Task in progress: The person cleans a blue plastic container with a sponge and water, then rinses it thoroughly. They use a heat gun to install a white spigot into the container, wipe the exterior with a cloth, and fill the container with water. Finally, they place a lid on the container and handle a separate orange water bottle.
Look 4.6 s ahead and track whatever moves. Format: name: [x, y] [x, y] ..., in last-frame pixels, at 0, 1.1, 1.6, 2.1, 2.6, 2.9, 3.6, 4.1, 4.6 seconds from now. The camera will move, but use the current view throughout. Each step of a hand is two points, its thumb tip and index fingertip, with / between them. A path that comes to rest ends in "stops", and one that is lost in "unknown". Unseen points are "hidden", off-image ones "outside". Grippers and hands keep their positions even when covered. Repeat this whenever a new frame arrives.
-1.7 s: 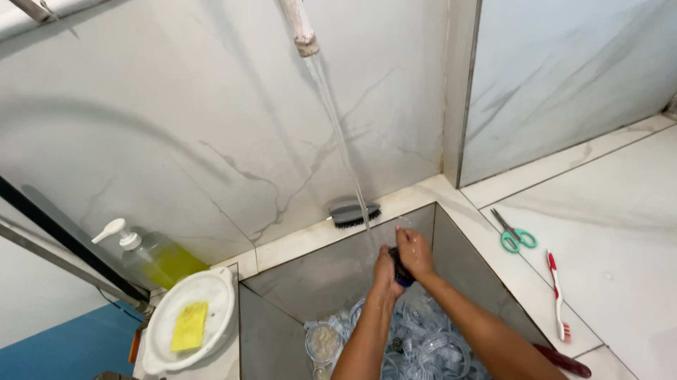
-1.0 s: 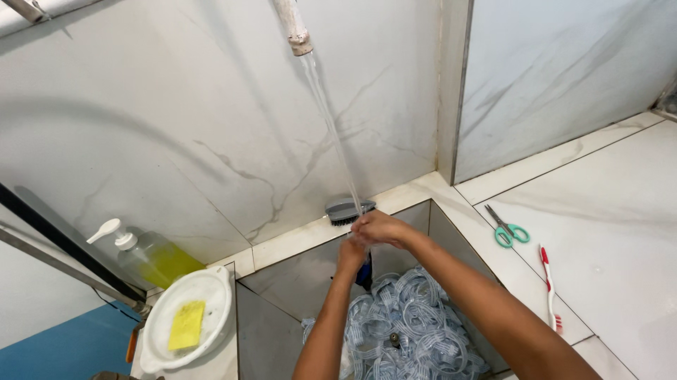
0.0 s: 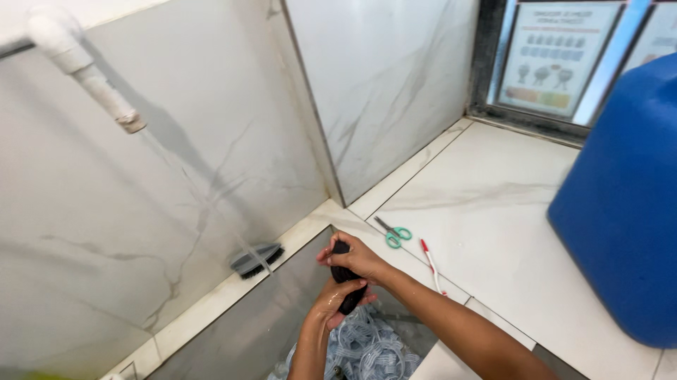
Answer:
blue and black cloth: [345, 277] [421, 256] [513, 275] [493, 277] [584, 341] outside outside outside [676, 271]
left hand: [363, 280]/[361, 271] [403, 237]/[402, 234] [509, 241]/[542, 234] [480, 227]/[484, 251] [563, 278]/[560, 278] [583, 327]/[569, 291] [575, 248]/[564, 239] [608, 212]/[575, 189] [528, 231]/[519, 217]
right hand: [328, 257]/[329, 248] [442, 277]/[432, 243] [527, 271]/[502, 240] [527, 275]/[525, 265] [625, 322]/[576, 301] outside outside outside [656, 214]/[614, 218]

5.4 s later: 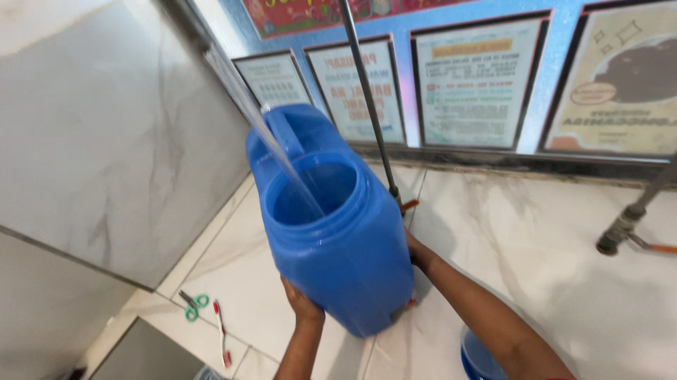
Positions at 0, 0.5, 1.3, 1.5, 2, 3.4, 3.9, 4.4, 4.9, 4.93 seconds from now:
blue and black cloth: [400, 287] [393, 312] [328, 260] [328, 286] [291, 188] [271, 148] [317, 229] [319, 110] [321, 216] [320, 223]
left hand: [283, 272]/[289, 253] [288, 254]/[289, 228] [319, 293]/[318, 256] [328, 284]/[323, 265] [296, 197]/[301, 189] [283, 169]/[276, 145] [321, 224]/[331, 215] [314, 111]/[331, 117] [325, 221]/[339, 216] [327, 228]/[339, 222]
right hand: [379, 216]/[362, 224] [411, 288]/[417, 276] [362, 342]/[374, 297] [433, 306]/[417, 290] [452, 233]/[439, 216] [467, 241]/[451, 228] [476, 245]/[457, 235] [482, 253]/[467, 235] [475, 248]/[458, 233] [476, 247]/[461, 231]

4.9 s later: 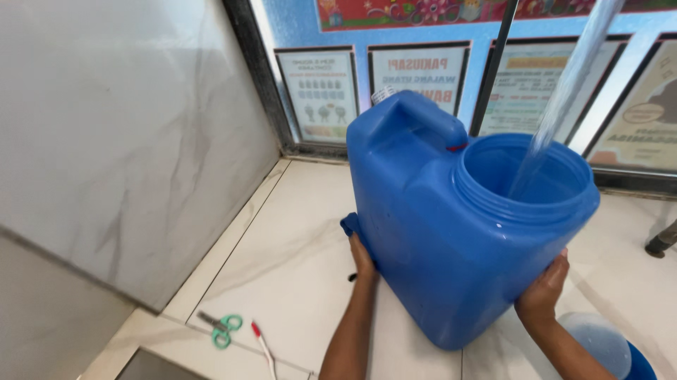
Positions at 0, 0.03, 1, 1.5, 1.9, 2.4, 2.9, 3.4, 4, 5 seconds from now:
blue and black cloth: [350, 225] [351, 232] [569, 314] [540, 213] [462, 167] [454, 238] [614, 208] [588, 229] [462, 248] [642, 327]
blue round lid with clear insert: [603, 348] [603, 348] [603, 348] [603, 348] [603, 348] [603, 348] [603, 348] [583, 364] [522, 366] outside
left hand: [359, 230]/[367, 225] [362, 238]/[368, 232] [546, 331]/[516, 300] [443, 286]/[385, 262] [432, 295]/[356, 265] [435, 305]/[357, 274] [483, 345]/[468, 329] outside/[579, 353] outside/[486, 349] outside
right hand: [565, 250]/[534, 237] [565, 249]/[536, 235] [574, 304]/[517, 303] [516, 241]/[489, 214] [444, 152]/[418, 143] [442, 231]/[426, 233] [571, 231]/[589, 210] [535, 232]/[540, 219] [430, 269]/[422, 250] [590, 336]/[613, 316]

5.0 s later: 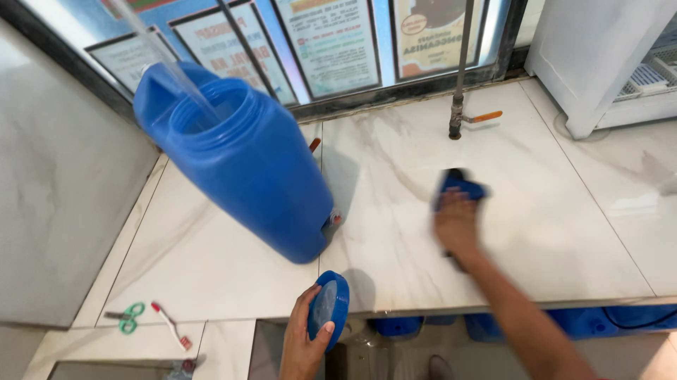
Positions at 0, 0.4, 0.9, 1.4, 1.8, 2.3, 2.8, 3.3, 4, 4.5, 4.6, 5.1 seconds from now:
blue and black cloth: [458, 196] [346, 260] outside [527, 274] [324, 287] [225, 270] [177, 312] stops
blue round lid with clear insert: [329, 309] [338, 332] [438, 288] [401, 316] outside outside [266, 329] [366, 262] hidden hidden hidden hidden
left hand: [334, 320]/[317, 285] [336, 337]/[322, 298] [413, 298]/[397, 264] [392, 318]/[377, 281] [259, 379]/[250, 341] outside [294, 337]/[285, 310] [382, 277]/[375, 258] outside outside outside outside
right hand: [439, 216]/[450, 196] [350, 288]/[341, 264] [670, 218]/outside [505, 305]/[500, 277] [327, 314]/[319, 290] [219, 273]/[222, 250] [352, 204]/[347, 219] [316, 142]/[307, 139] unknown

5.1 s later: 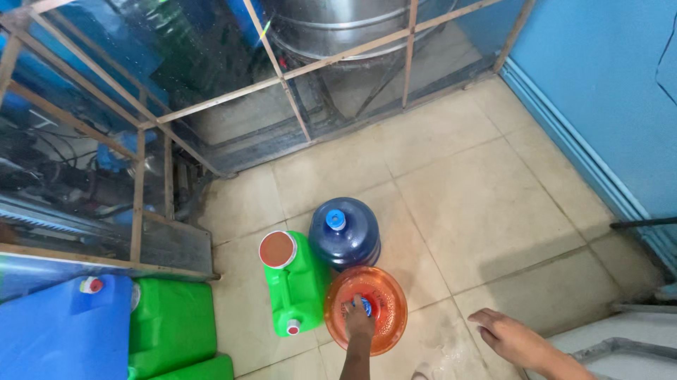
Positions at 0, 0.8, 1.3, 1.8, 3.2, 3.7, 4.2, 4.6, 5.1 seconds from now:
orange water bottle: [366, 309] outside hidden outside outside outside outside outside outside
right hand: [484, 332]/[469, 318] outside unknown

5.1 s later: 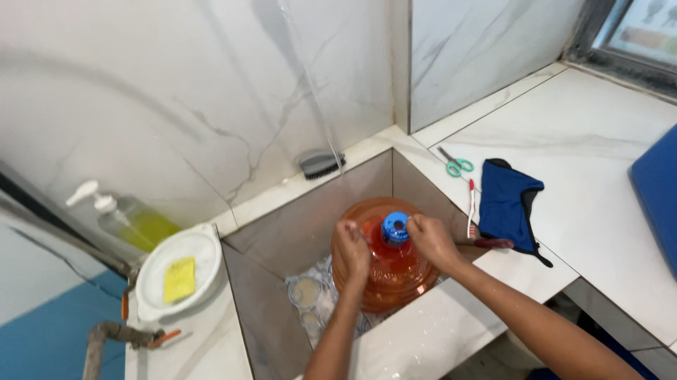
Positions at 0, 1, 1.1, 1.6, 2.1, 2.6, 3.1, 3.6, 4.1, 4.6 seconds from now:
orange water bottle: [385, 255] [383, 256] [384, 255] [386, 254] [385, 255] [363, 262] [363, 261] [366, 254] [406, 233] [406, 233]
blue plastic cap seal: [398, 231] [397, 237] [397, 237] [415, 235] [380, 213] [376, 211] [425, 251] hidden hidden hidden
left hand: [354, 226]/[353, 227] [387, 218]/[394, 216] [386, 219]/[395, 217] [386, 224]/[391, 221] [390, 230]/[379, 221] [343, 240]/[348, 220] [345, 232]/[347, 223] [361, 204]/[366, 199] [446, 198]/[436, 190] outside
right hand: [409, 220]/[416, 234] [397, 237]/[400, 227] [396, 238]/[400, 231] [423, 227]/[424, 229] [378, 204]/[381, 204] [392, 197]/[391, 185] [400, 210]/[398, 201] [438, 236]/[440, 234] [661, 293]/[648, 281] outside

